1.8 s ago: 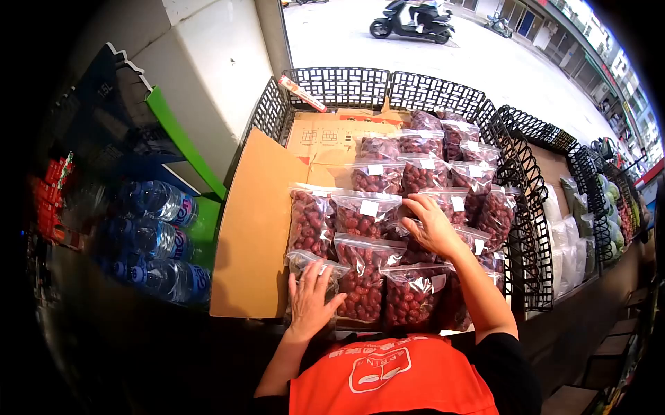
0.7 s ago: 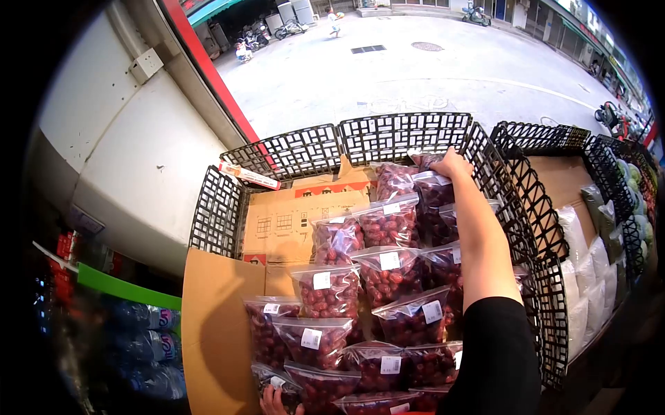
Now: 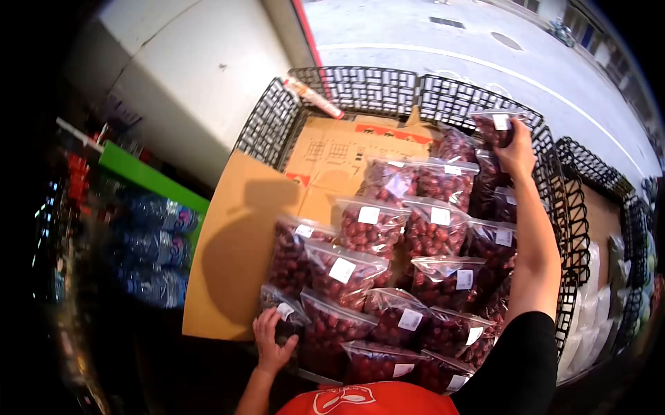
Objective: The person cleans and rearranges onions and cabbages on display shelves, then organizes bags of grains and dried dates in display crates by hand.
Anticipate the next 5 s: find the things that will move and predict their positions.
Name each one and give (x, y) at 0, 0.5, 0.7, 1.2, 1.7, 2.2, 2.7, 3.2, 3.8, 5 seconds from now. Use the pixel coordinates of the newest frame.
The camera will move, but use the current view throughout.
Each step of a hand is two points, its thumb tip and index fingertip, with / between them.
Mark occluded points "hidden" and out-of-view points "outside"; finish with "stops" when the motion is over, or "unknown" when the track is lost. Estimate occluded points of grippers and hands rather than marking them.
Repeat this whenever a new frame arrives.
clear bag of red dates: (495, 133) (334, 134) (309, 154) (294, 218) (297, 232) (304, 229) (304, 229) (304, 229) (309, 239) (307, 231)
clear bag of red dates: (455, 145) (455, 145) (455, 145) (455, 145) (455, 145) (455, 145) (450, 144) (433, 139) (374, 100) (308, 194)
left hand: (298, 336)/(279, 313) (319, 241)/(310, 226) (311, 256)/(309, 246) (290, 269)/(285, 271) (292, 276)/(287, 277) (301, 263)/(296, 263) (303, 262)/(300, 262) (303, 262)/(301, 263) (319, 220)/(316, 204) (314, 237)/(310, 216)
right hand: (498, 143)/(513, 118) (346, 134)/(388, 95) (313, 157)/(349, 123) (293, 229)/(322, 198) (303, 235)/(307, 214) (408, 147)/(425, 137) (442, 147)/(473, 137) (428, 148)/(455, 127) (367, 95)/(410, 66) (308, 203)/(323, 179)

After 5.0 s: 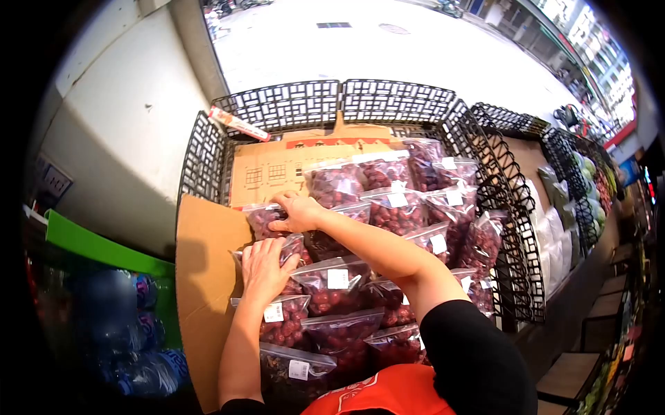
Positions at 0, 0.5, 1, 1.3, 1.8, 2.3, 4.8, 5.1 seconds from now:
clear bag of red dates: (283, 256) (263, 269) stops
clear bag of red dates: (424, 160) (424, 160) (424, 160) (425, 165) (427, 180) (432, 173) hidden hidden
left hand: (295, 258)/(283, 240) (283, 308)/(263, 279) (295, 329)/(275, 303) (301, 326)/(273, 299) (303, 322)/(273, 297) (288, 325)/(265, 298) (331, 379)/(311, 373) (331, 389)/(311, 378)
right hand: (273, 229)/(276, 202) (417, 268)/(415, 251) (462, 176)/(460, 170) (421, 144)/(426, 135) (411, 167)/(415, 155) (429, 158)/(430, 142) (359, 399)/(351, 389) outside/(391, 407)

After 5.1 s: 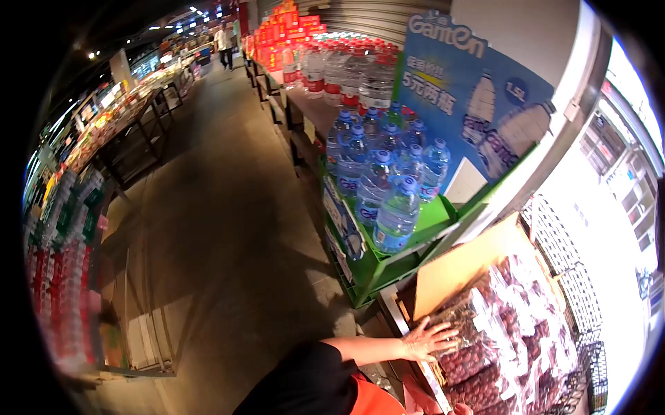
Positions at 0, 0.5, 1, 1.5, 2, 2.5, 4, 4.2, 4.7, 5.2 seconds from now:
clear bag of red dates: (538, 400) (538, 400) (538, 400) (538, 400) (538, 400) (538, 400) (538, 400) (534, 404) outside outside
left hand: (434, 363)/(457, 341) (417, 377)/(431, 354) (396, 390)/(403, 383) (442, 341)/(453, 315) outside outside (557, 399)/(566, 381) (551, 395)/(552, 377) outside/(539, 405) outside/(537, 411)
right hand: (450, 414)/(457, 406) outside outside outside outside outside outside outside outside outside

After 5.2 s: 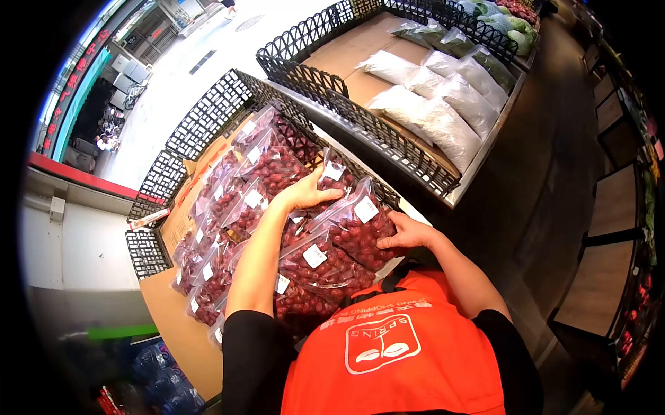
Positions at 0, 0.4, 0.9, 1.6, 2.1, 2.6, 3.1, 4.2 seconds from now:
clear bag of red dates: (335, 182) (331, 179) (327, 168) hidden hidden hidden hidden hidden
clear bag of red dates: (363, 228) (349, 240) (362, 243) stops
clear bag of red dates: (274, 166) (274, 166) (281, 166) (302, 165) (300, 163) (306, 161) (308, 170) (296, 176)
clear bag of red dates: (262, 128) (262, 128) (262, 128) (262, 128) (262, 128) (262, 128) (262, 128) (277, 152)
left hand: (342, 194)/(329, 166) (335, 200)/(321, 173) (266, 164)/(245, 144) (295, 170)/(288, 157) (291, 169)/(288, 157) (302, 171)/(289, 147) (299, 179)/(295, 154) (277, 144)/(269, 140)
right hand: (379, 248)/(370, 220) (342, 243)/(334, 210) (312, 213)/(320, 184) (318, 212)/(320, 185) (319, 210)/(319, 182) (318, 210)/(316, 181) (281, 175)/(282, 147) (291, 183)/(289, 159)

